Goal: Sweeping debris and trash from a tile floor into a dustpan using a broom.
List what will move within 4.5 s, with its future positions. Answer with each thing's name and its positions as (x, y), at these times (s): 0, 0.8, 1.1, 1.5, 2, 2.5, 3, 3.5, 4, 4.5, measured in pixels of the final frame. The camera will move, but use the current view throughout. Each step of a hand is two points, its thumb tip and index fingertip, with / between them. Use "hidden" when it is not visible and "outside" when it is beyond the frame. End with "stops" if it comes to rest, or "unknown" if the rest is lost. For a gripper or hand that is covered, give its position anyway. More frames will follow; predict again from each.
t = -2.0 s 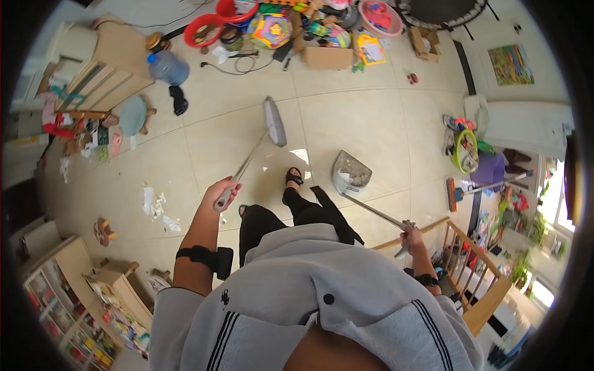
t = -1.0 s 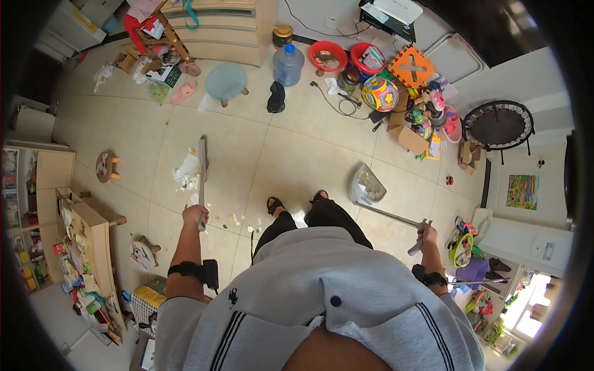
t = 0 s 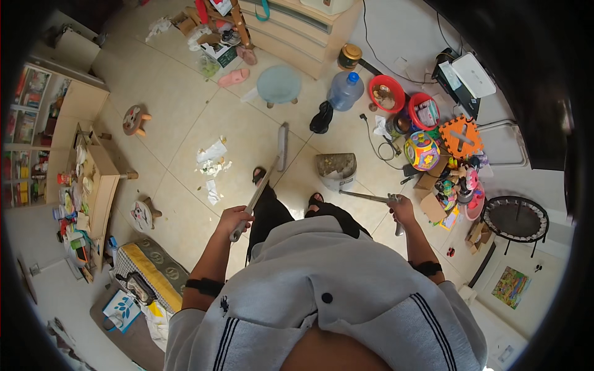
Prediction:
gray broom: (281, 149) (295, 98) (306, 106) (336, 115) (404, 155) (383, 152) (319, 116) (215, 131) (238, 82) (204, 106)
long-handled gray dustpan: (336, 171) (330, 126) (337, 126) (367, 141) (419, 192) (395, 215) (361, 185) (329, 151) (308, 131) (311, 127)
black shoe: (321, 118) (321, 118) (321, 118) (343, 120) (374, 151) (398, 180) stops
left hand: (249, 217)/(249, 208) (248, 146)/(251, 143) (243, 158)/(245, 153) (261, 167)/(267, 160) (327, 181)/(335, 174) (323, 173)/(327, 169) (277, 142)/(280, 145) (202, 170)/(205, 172) (201, 115)/(207, 119) (172, 133)/(178, 136)
right hand: (390, 204)/(391, 198) (356, 166)/(362, 161) (361, 178)/(366, 171) (383, 218)/(388, 210) (406, 267)/(413, 261) (389, 279)/(393, 276) (391, 260)/(394, 256) (380, 200)/(381, 197) (362, 180)/(363, 180) (360, 169)/(361, 170)

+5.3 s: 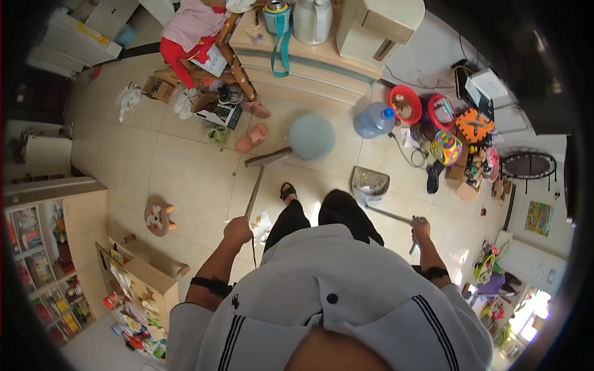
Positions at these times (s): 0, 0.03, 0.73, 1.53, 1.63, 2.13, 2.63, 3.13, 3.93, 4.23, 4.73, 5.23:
gray broom: (266, 160) (266, 159) (260, 168) (265, 163) (267, 161) (303, 140) (362, 117) (329, 122) (289, 163) (341, 144) (383, 127) (415, 150)
long-handled gray dustpan: (369, 185) (369, 185) (361, 187) (366, 204) (366, 213) (379, 245) (390, 235) (388, 231) (374, 229) (374, 238) (386, 241) (398, 239)
blue water jug: (374, 121) (374, 121) (374, 121) (374, 121) (374, 121) (374, 121) (374, 121) (374, 121) (374, 121) (374, 121) (374, 121) (402, 140)
left hand: (245, 232)/(244, 226) (242, 233)/(242, 227) (231, 232)/(229, 233) (219, 227)/(219, 221) (216, 223)/(216, 217) (228, 205)/(234, 190) (293, 162)/(301, 154) (256, 177)/(263, 164) (205, 242)/(210, 228) (258, 200)/(264, 191) (341, 157)/(343, 154) (381, 178)/(380, 175)
right hand: (413, 222)/(414, 221) (411, 222)/(412, 220) (396, 217)/(399, 217) (397, 242)/(396, 243) (398, 254)/(395, 256) (397, 284)/(393, 285) (412, 286)/(409, 288) (416, 284)/(414, 286) (397, 285)/(394, 287) (390, 290)/(387, 292) (386, 302)/(384, 303) (397, 298)/(398, 299)

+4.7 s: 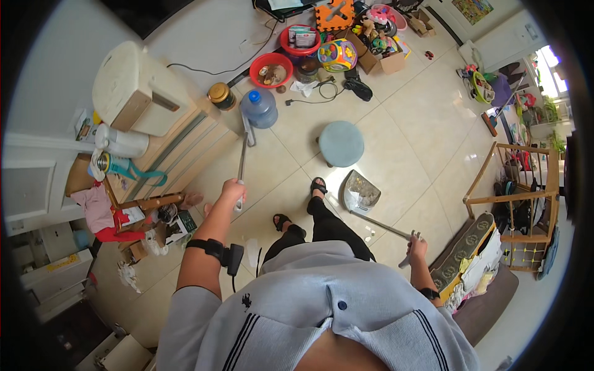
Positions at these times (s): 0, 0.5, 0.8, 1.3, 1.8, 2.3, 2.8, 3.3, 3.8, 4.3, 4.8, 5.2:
gray broom: (248, 132) (289, 113) (302, 103) (251, 96) (254, 87) (258, 95) (245, 97) (270, 154) (274, 132) (276, 164) (263, 202) (272, 154)
long-handled gray dustpan: (360, 193) (372, 175) (371, 172) (371, 169) (370, 165) (368, 168) (365, 167) (377, 174) (383, 177) (373, 183) (374, 196) (373, 194)
blue water jug: (260, 109) (295, 101) (312, 97) stops
left hand: (244, 190)/(245, 185) (285, 170)/(284, 167) (296, 161)/(296, 158) (251, 152)/(250, 151) (241, 133)/(239, 133) (222, 171)/(222, 156) (241, 156)/(240, 151) (260, 243)/(256, 228) (266, 232)/(260, 217) (249, 246)/(250, 235) (263, 310)/(258, 295) (289, 224)/(289, 216)
right hand: (412, 237)/(412, 239) (422, 222)/(426, 219) (421, 216)/(423, 214) (417, 214)/(419, 214) (417, 218)/(418, 216) (416, 211)/(418, 211) (416, 206)/(418, 206) (432, 211)/(430, 209) (422, 198)/(420, 197) (441, 218)/(441, 219) (442, 218)/(442, 219) (450, 222)/(450, 222)

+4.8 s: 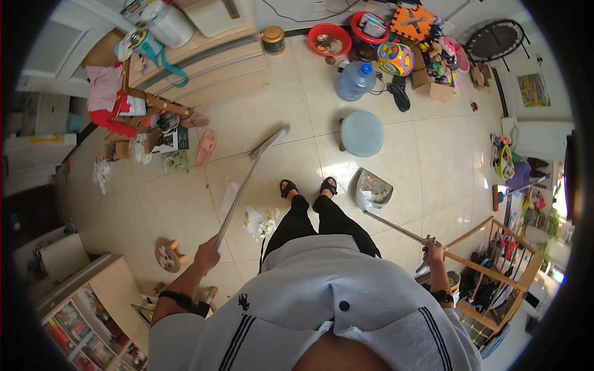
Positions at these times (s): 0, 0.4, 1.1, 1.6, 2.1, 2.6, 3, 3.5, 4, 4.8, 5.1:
gray broom: (268, 144) (301, 99) (285, 174) (250, 232) (233, 213) (227, 140) (220, 106) (208, 195) (185, 211) (172, 210) (163, 192)
long-handled gray dustpan: (373, 190) (378, 188) (371, 188) (340, 184) (301, 157) (297, 115) (300, 112) (300, 112) (279, 121) stops
left hand: (217, 253)/(218, 234) (284, 174)/(288, 167) (273, 239)/(273, 234) (273, 282)/(271, 278) (269, 279)/(259, 271) (254, 204)/(247, 197) (248, 143)/(249, 143) (245, 235)/(248, 233) (231, 256)/(231, 252) (202, 248)/(203, 246) (179, 234)/(183, 232)
right hand: (427, 242)/(427, 244) (433, 249)/(433, 250) (443, 235)/(442, 234) (428, 227)/(425, 218) (389, 176)/(384, 165) (355, 98)/(350, 92) (352, 74)/(346, 70) (339, 70)/(335, 68) (317, 84)/(317, 82) (314, 98)/(310, 94) (314, 104)/(311, 99)

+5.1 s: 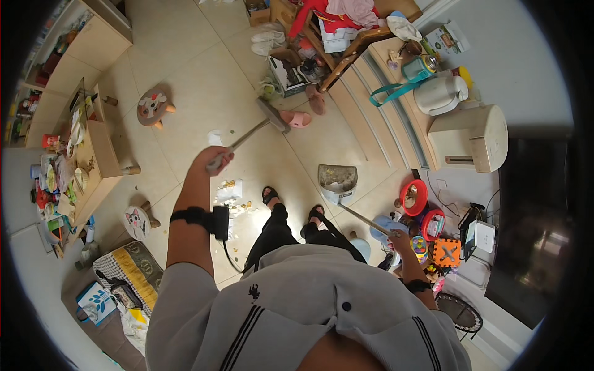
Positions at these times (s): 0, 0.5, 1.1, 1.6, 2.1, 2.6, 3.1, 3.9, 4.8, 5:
gray broom: (273, 116) (230, 132) (230, 89) (223, 65) (199, 81) hidden hidden hidden hidden hidden
pink slipper: (316, 100) (316, 100) (316, 100) (316, 100) (316, 100) (315, 100) (311, 106) (308, 107) (321, 111) (333, 123)
pink slipper: (296, 119) (296, 119) (296, 119) (296, 119) (296, 119) (296, 119) (296, 119) (290, 117) (307, 121) (318, 123)
left hand: (228, 149)/(231, 153) (197, 177)/(201, 180) (196, 166)/(191, 153) (186, 138)/(184, 122) (188, 193)/(185, 193) unknown
right hand: (389, 238)/(390, 231) (392, 239)/(393, 233) (402, 223)/(404, 231) (353, 125)/(354, 124) (324, 107)/(325, 105) (315, 102)/(321, 98) (308, 112)/(308, 112) (299, 124)/(294, 120) (316, 128)/(317, 126) (323, 135)/(324, 132)

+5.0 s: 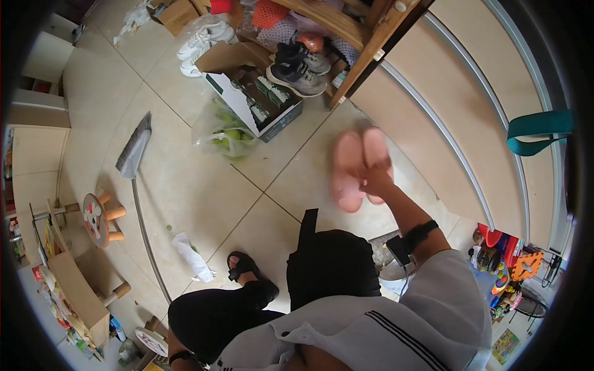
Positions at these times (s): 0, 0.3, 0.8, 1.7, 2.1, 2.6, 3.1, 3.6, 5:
gray broom: hidden hidden (130, 146) (303, 124) (392, 162) (413, 156) (204, 341) (340, 353) (296, 364)
long-handled gray dustpan: (387, 255) (387, 255) (387, 255) (387, 255) (387, 255) (387, 255) (387, 255) (403, 270) (423, 272)
pink slipper: (377, 162) (403, 189) (405, 191) (410, 192) stops
pink slipper: (348, 172) (383, 176) (388, 174) stops
right hand: (363, 189)/(363, 181) (387, 191)/(395, 184) (394, 183)/(408, 172) (451, 266)/(455, 251) (509, 343)/(518, 328) (484, 370)/(489, 358) unknown

